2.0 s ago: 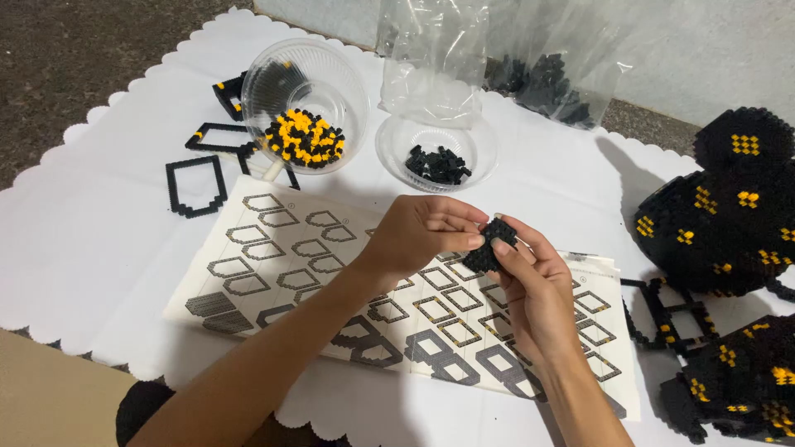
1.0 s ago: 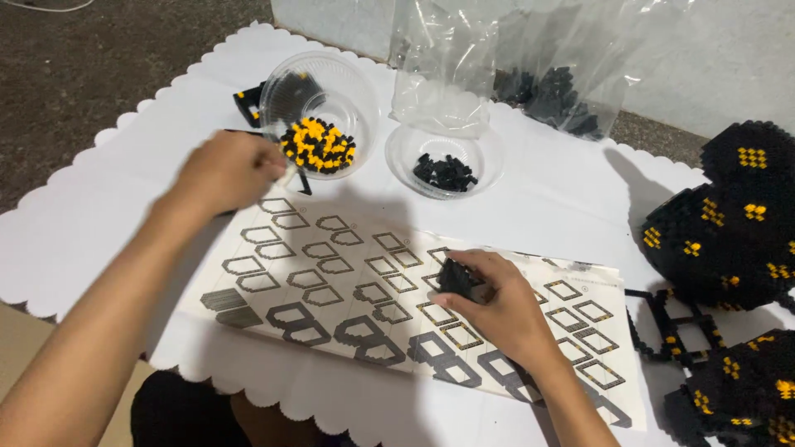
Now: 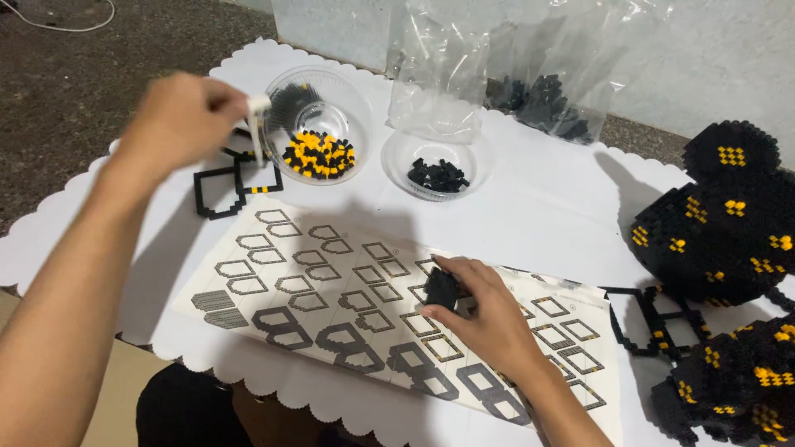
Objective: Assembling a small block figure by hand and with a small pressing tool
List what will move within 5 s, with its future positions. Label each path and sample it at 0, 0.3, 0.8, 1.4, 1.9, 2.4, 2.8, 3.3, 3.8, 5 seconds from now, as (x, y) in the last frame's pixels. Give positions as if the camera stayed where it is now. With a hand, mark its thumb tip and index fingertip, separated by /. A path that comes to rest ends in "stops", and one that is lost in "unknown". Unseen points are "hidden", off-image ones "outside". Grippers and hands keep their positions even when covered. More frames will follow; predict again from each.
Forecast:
flat black block assembly: (441, 289) (456, 286) (459, 283) (465, 286) (463, 286) (461, 284) (464, 285) (468, 289) (465, 283) (471, 250)
small white plastic mallet: (256, 122) (302, 126) (447, 245) (445, 257) (451, 249) (449, 241) (451, 245) (461, 249) (453, 255) (405, 252)
left hand: (240, 108)/(248, 109) (278, 79)/(298, 91) (452, 251)/(458, 235) (452, 265)/(472, 250) (450, 262)/(469, 242) (448, 259)/(463, 244) (454, 268)/(462, 251) (465, 270)/(471, 256) (449, 274)/(455, 259) (443, 234)/(446, 222)
right hand: (422, 312)/(434, 260) (449, 313)/(449, 255) (465, 309)/(457, 255) (465, 307)/(460, 257) (464, 305)/(460, 255) (460, 308)/(457, 258) (464, 308)/(462, 257) (465, 307)/(459, 263) (459, 307)/(458, 254) (490, 273)/(497, 233)

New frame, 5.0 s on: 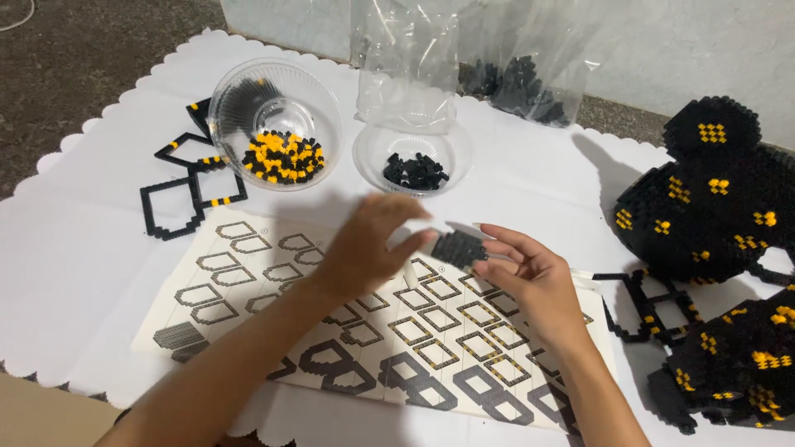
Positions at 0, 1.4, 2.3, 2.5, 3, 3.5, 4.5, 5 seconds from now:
flat black block assembly: (457, 250) (482, 243) (485, 242) (484, 243) (491, 240) (483, 241) (475, 245) (473, 245)
clear plastic bowl of black bricks: (412, 158) (405, 173) (397, 176) stops
tiny black brick: hidden hidden hidden hidden hidden (440, 233) (454, 259) (452, 259)
left hand: (426, 235)/(428, 221) (398, 234)/(390, 221) (399, 221)/(403, 204) (397, 222)/(403, 206) (398, 222)/(407, 213) (432, 242)/(445, 220) (446, 262)/(449, 246) (444, 262)/(448, 247)
right hand: (479, 272)/(483, 228) (492, 262)/(484, 241) (499, 264)/(491, 245) (500, 265)/(491, 247) (497, 263)/(490, 239) (483, 265)/(484, 240) (470, 269)/(481, 240) (469, 272)/(475, 242)

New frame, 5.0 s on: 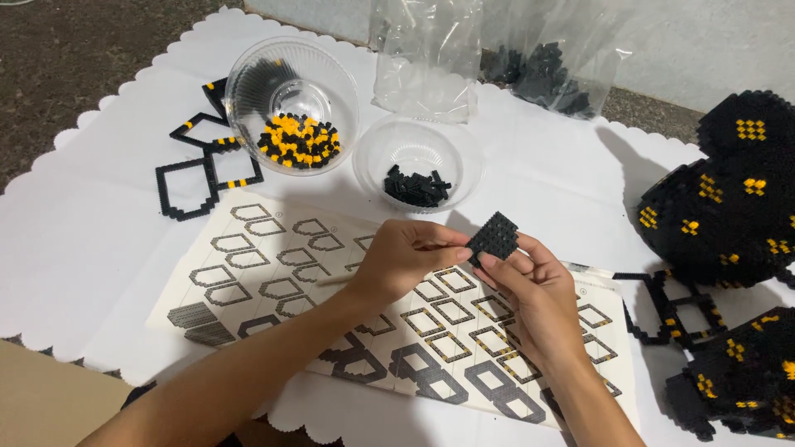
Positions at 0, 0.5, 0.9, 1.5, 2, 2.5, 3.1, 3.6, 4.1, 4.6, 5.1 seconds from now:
flat black block assembly: (493, 238) (493, 244) (493, 246) (475, 257) (469, 272) (469, 281) (467, 275) (467, 273) (466, 273) (465, 267) (472, 253)
small white plastic mallet: (333, 279) (333, 279) (333, 279) (422, 259) (454, 251) (469, 272) (470, 246) (465, 251) (456, 249) (440, 252) (420, 254)
left hand: (462, 255)/(467, 240) (466, 261)/(468, 245) (470, 265)/(473, 241) (420, 266)/(423, 242) (439, 259)/(447, 256) (447, 270)/(451, 279) (459, 249)/(464, 261) (449, 256)/(450, 257) (439, 248)/(454, 243) (430, 249)/(443, 243) (455, 258)/(468, 222)
right hand: (487, 266)/(494, 235) (488, 270)/(492, 243) (481, 270)/(487, 243) (478, 282)/(486, 244) (473, 294)/(468, 246) (466, 294)/(465, 245) (465, 296)/(466, 247) (469, 294)/(472, 244) (465, 296)/(466, 243) (469, 298)/(471, 240) (483, 288)/(512, 198)

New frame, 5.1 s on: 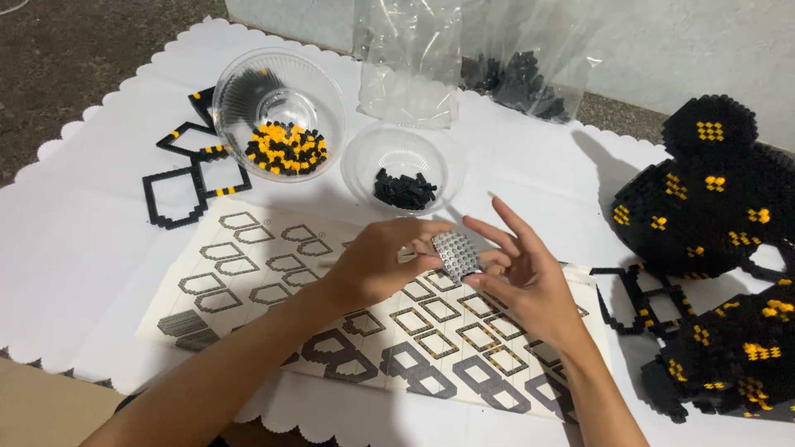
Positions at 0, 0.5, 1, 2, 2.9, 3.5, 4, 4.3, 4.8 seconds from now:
flat black block assembly: (456, 253) (455, 232) (456, 236) (455, 238) (478, 241) stops
left hand: (440, 258)/(451, 225) (441, 255)/(429, 223) (439, 254)/(433, 225) (439, 255)/(431, 226) (411, 233)/(405, 211) (407, 241)/(398, 228) (425, 229)/(416, 204) (418, 247)/(412, 210) (402, 246)/(401, 223)
right hand: (467, 287)/(492, 200) (479, 269)/(497, 212) (474, 262)/(496, 216) (475, 267)/(493, 214) (486, 256)/(484, 234) (483, 256)/(480, 236) (489, 258)/(487, 238) (484, 256)/(486, 236) (482, 259)/(485, 238)

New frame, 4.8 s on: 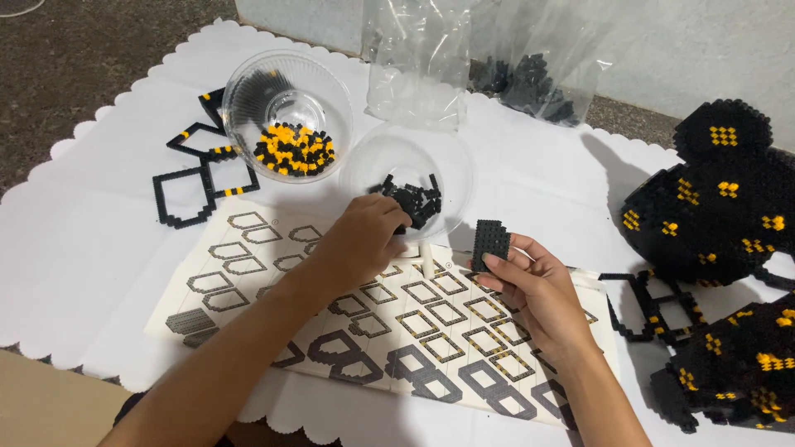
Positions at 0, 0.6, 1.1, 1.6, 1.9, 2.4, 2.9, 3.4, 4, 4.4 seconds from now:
flat black block assembly: (489, 246) (488, 246) (492, 246) (490, 246) (490, 248) (485, 251) (476, 256) (470, 262) (469, 267) (468, 268)
tiny black brick: hidden hidden hidden hidden hidden (449, 262) (451, 237) (452, 241) stops
short narrow black brick: hidden hidden hidden hidden (415, 234) (435, 256) (441, 282) stops
left hand: (408, 247)/(407, 225) (412, 253)/(416, 229) (423, 249)/(425, 227) (396, 218)/(396, 214) (424, 238)/(426, 234) (448, 261)/(446, 261) (441, 241)/(458, 228) (452, 255)/(453, 231) (455, 261)/(454, 236) (457, 266)/(456, 240)
right hand: (489, 262)/(492, 241) (490, 263)/(491, 240) (489, 264)/(491, 237) (493, 267)/(494, 244) (487, 265)/(487, 245) (480, 268)/(480, 245) (482, 266)/(481, 243) (473, 263)/(474, 252) (470, 269)/(468, 257) (470, 271)/(467, 255)

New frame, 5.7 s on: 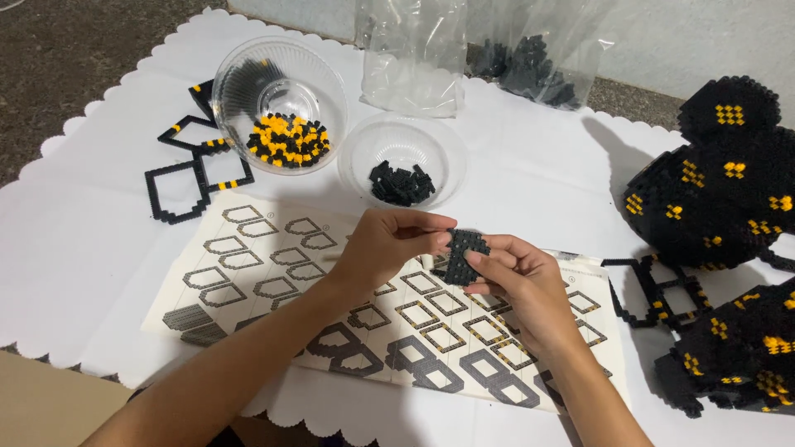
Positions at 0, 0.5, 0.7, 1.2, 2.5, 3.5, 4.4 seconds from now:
flat black block assembly: (466, 257) (467, 257) (467, 257) (466, 258) (465, 264) (480, 246) (476, 248)
right hand: (470, 259)/(466, 244) (471, 259)/(467, 244) (469, 259)/(466, 244) (470, 260)/(468, 244) (465, 266)/(461, 246) (492, 251)/(488, 241) (483, 252)/(482, 242)

